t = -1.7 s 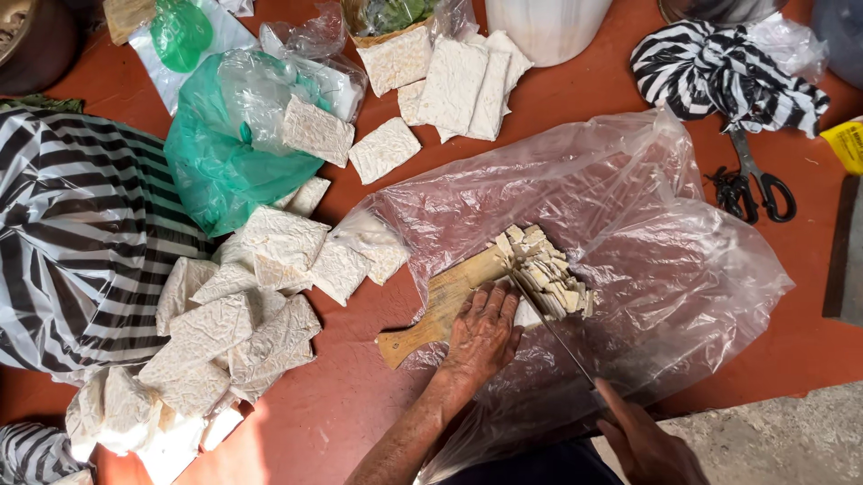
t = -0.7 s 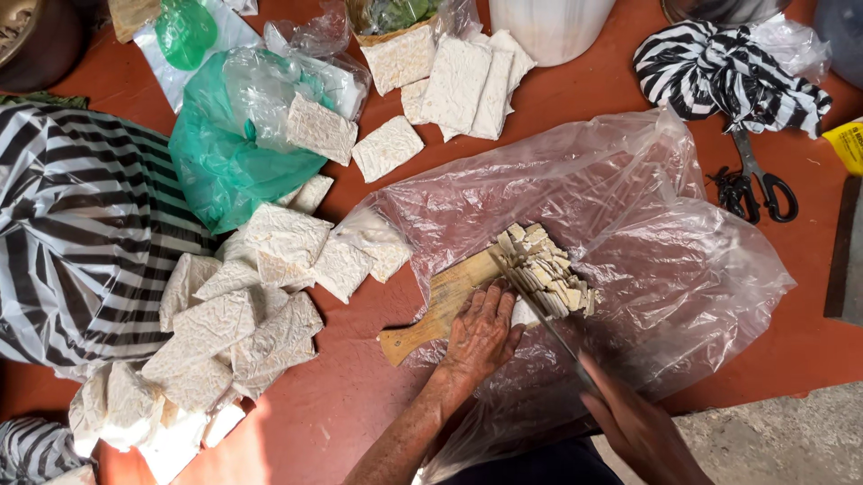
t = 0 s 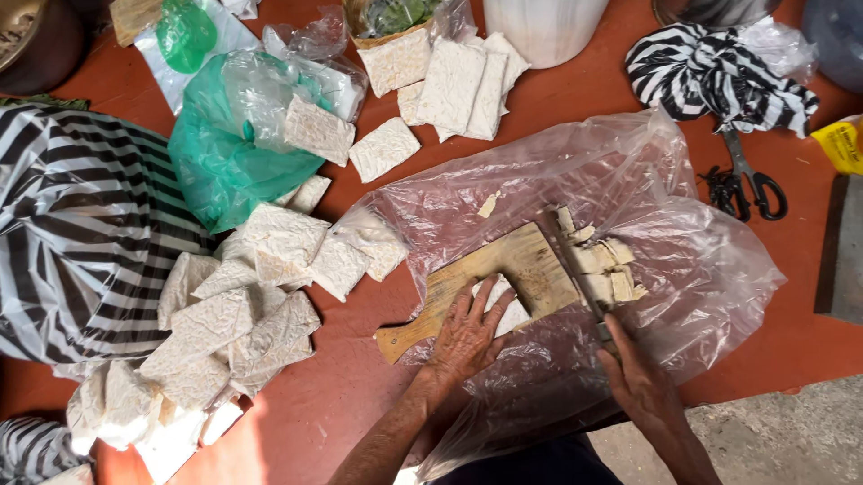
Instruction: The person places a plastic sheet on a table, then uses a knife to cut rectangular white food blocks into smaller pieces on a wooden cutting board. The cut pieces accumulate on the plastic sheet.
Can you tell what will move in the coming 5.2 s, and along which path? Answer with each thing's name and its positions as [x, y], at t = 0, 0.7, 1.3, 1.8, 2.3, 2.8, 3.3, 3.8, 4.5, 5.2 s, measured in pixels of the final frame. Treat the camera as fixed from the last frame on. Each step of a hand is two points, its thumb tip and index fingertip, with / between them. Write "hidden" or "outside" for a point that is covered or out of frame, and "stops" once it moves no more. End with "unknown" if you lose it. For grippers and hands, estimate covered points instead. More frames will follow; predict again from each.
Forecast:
large kitchen knife: [576, 279] [568, 302] [545, 281] [545, 289] [559, 319] [561, 320] [556, 310] [530, 272] [529, 273] [546, 305]
partly sliced white tempeh block: [500, 304] [525, 287] [526, 288] [524, 290] [525, 291] [525, 292] [523, 288] [517, 288] stops
pile of cut tempeh pieces: [603, 265] [586, 271] stops
left hand: [501, 339]/[509, 292] [524, 317]/[524, 272] [520, 314]/[527, 276] [518, 313]/[525, 275] [521, 315]/[525, 275] [521, 315]/[523, 278] [520, 310]/[523, 271] [515, 307]/[521, 276] stops
right hand: [602, 356]/[610, 321] [611, 395]/[616, 352] [576, 351]/[579, 314] [584, 367]/[584, 325] [602, 394]/[599, 347] [603, 397]/[601, 349] [604, 397]/[603, 347] [566, 345]/[569, 304] [566, 350]/[568, 311] [596, 395]/[597, 350]

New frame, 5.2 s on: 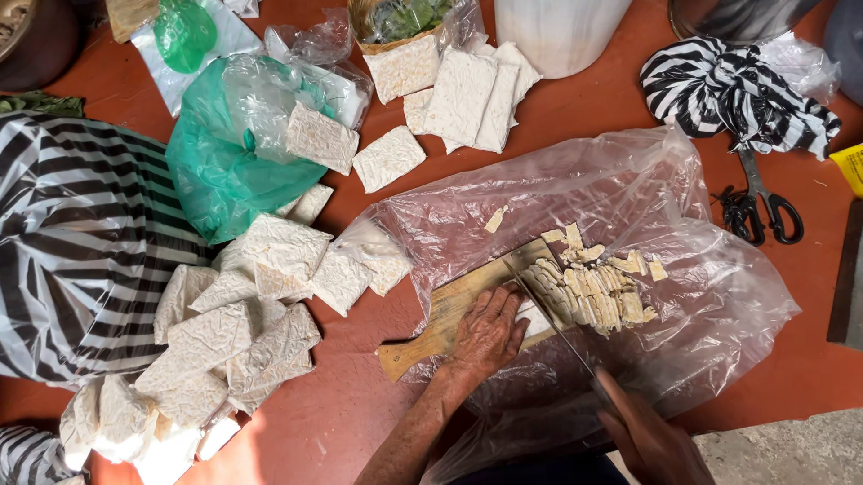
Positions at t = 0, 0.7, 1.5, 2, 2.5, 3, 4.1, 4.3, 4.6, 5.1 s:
large kitchen knife: [554, 323] [551, 326] [562, 346] [527, 291] [522, 292] [528, 301] [565, 283] [563, 300] [563, 323] [557, 318]
left hand: [522, 322]/[523, 293] [523, 321]/[523, 297] [517, 325]/[519, 299] [519, 321]/[517, 295] [519, 320]/[518, 297] [519, 321]/[515, 299] [534, 309]/[526, 285] [537, 298]/[526, 276] [526, 312]/[525, 290] [527, 308]/[525, 287]
right hand: [605, 419]/[607, 373] [584, 407]/[587, 360] [610, 439]/[609, 386] [569, 366]/[571, 326] [558, 362]/[557, 322] [563, 374]/[562, 333] [601, 362]/[607, 325] [600, 382]/[605, 342] [604, 410]/[607, 365] [606, 409]/[607, 358]

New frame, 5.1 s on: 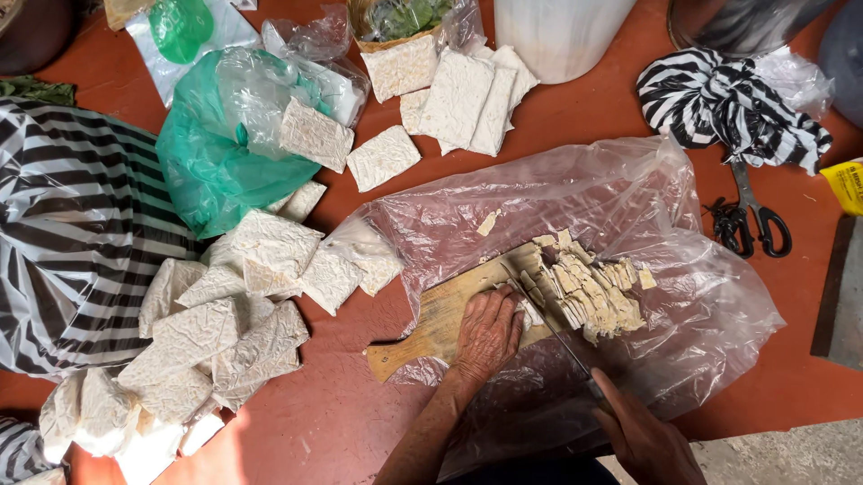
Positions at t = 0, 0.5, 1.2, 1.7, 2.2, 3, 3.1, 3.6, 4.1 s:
large kitchen knife: [550, 323] [545, 315] [533, 303] [541, 318] [531, 312] [510, 288] [521, 301] [518, 295] [569, 302]
left hand: [521, 313]/[519, 292] [522, 312]/[520, 292] [523, 313]/[521, 294] [516, 317]/[510, 296] [515, 315]/[510, 296] [512, 311]/[508, 295] [513, 311]/[506, 296] [495, 306]/[494, 299] [454, 302]/[453, 290]
right hand: [596, 415]/[598, 364] [589, 404]/[593, 356] [569, 381]/[573, 343] [584, 412]/[590, 367] [573, 402]/[576, 357] [545, 364]/[548, 322] [561, 383]/[562, 337] [550, 368]/[555, 328] [602, 390]/[608, 352]

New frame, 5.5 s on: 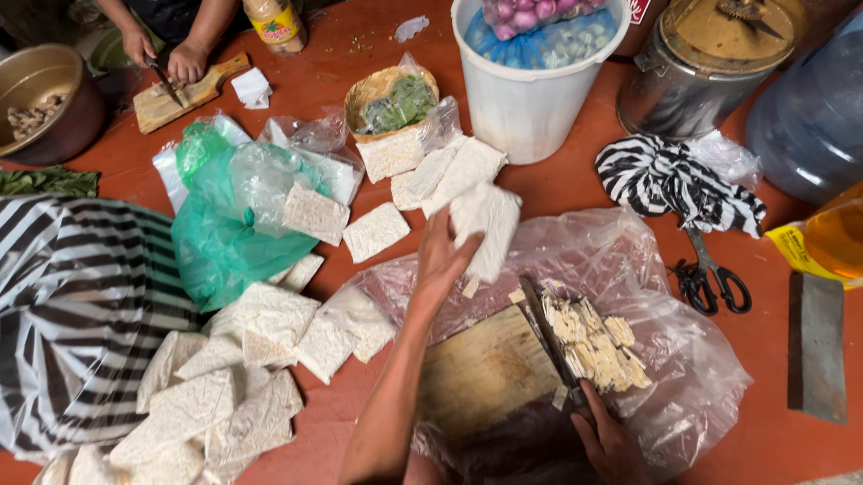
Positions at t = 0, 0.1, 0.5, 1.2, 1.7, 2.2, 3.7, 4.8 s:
large kitchen knife: [549, 337] [551, 346] [546, 380] [528, 368] [535, 364] [517, 389] [548, 446] [558, 393]
stack of white tempeh slabs: [484, 229] [489, 283] [480, 360] [484, 354] [492, 365] [498, 369] [500, 367] [494, 371]
left hand: [476, 242]/[452, 213] [476, 282]/[454, 254] [460, 371]/[445, 339] [478, 375]/[450, 349] [479, 397]/[454, 365] [512, 292]/[509, 274] [507, 359]/[501, 342] [508, 400]/[505, 350]
right hand: [577, 417]/[587, 381] [576, 415]/[586, 378] [575, 469]/[585, 426] [561, 443]/[567, 401] [573, 446]/[582, 408] [545, 465]/[551, 415] outside/[609, 477] [603, 484]/[605, 439]

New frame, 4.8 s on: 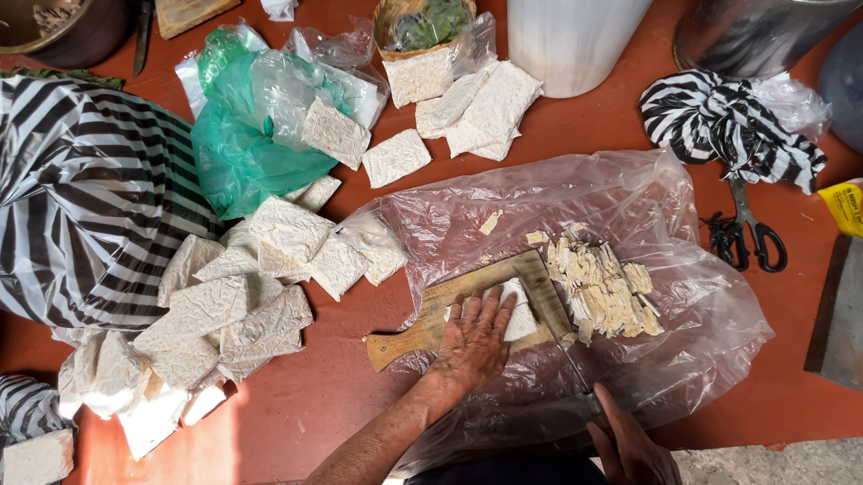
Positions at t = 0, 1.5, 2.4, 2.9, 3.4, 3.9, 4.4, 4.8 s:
large kitchen knife: [562, 339] [544, 323] [539, 321] [528, 307] [525, 298] [519, 291] [516, 291] [545, 333]
right hand: [596, 428]/[604, 386] [580, 401]/[582, 361] [577, 403]/[581, 360] [564, 386]/[571, 346] [560, 374]/[565, 337] [551, 364]/[556, 328] [547, 361]/[552, 324] [591, 427]/[596, 380]

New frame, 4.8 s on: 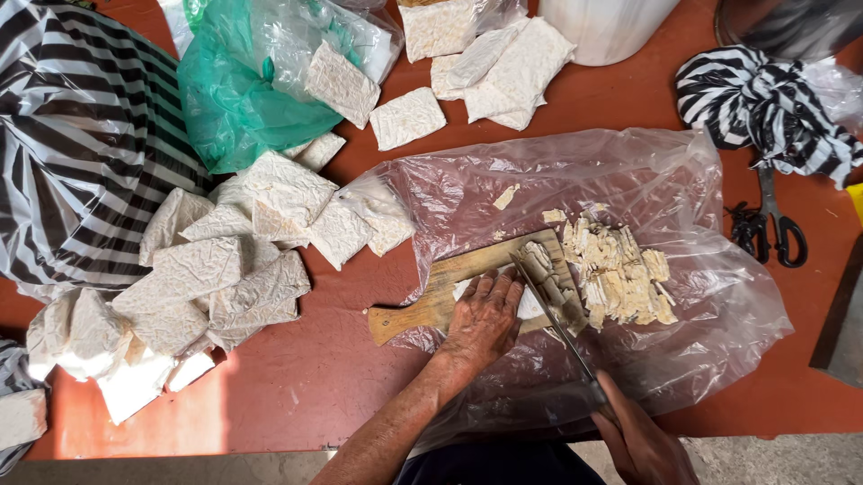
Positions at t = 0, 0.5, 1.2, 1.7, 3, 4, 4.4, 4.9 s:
large kitchen knife: [556, 321] [546, 282] [540, 296] [531, 289] [545, 326] [511, 279] [564, 281] [578, 300]
stack of white tempeh slabs: [507, 296] [516, 295] [515, 298] [513, 299] [508, 302] [502, 307] [521, 295] [542, 286]
left hand: [516, 321]/[520, 275] [517, 322]/[519, 275] [516, 325]/[518, 279] [514, 327]/[515, 281] [513, 326]/[507, 288] [520, 331]/[504, 285] [520, 326]/[524, 265] [536, 317]/[542, 270]
right hand: [597, 419]/[606, 372] [575, 368]/[585, 327] [575, 381]/[582, 341] [557, 365]/[564, 324] [591, 415]/[597, 366] [538, 354]/[540, 311] [585, 357]/[596, 321] [613, 386]/[623, 344]

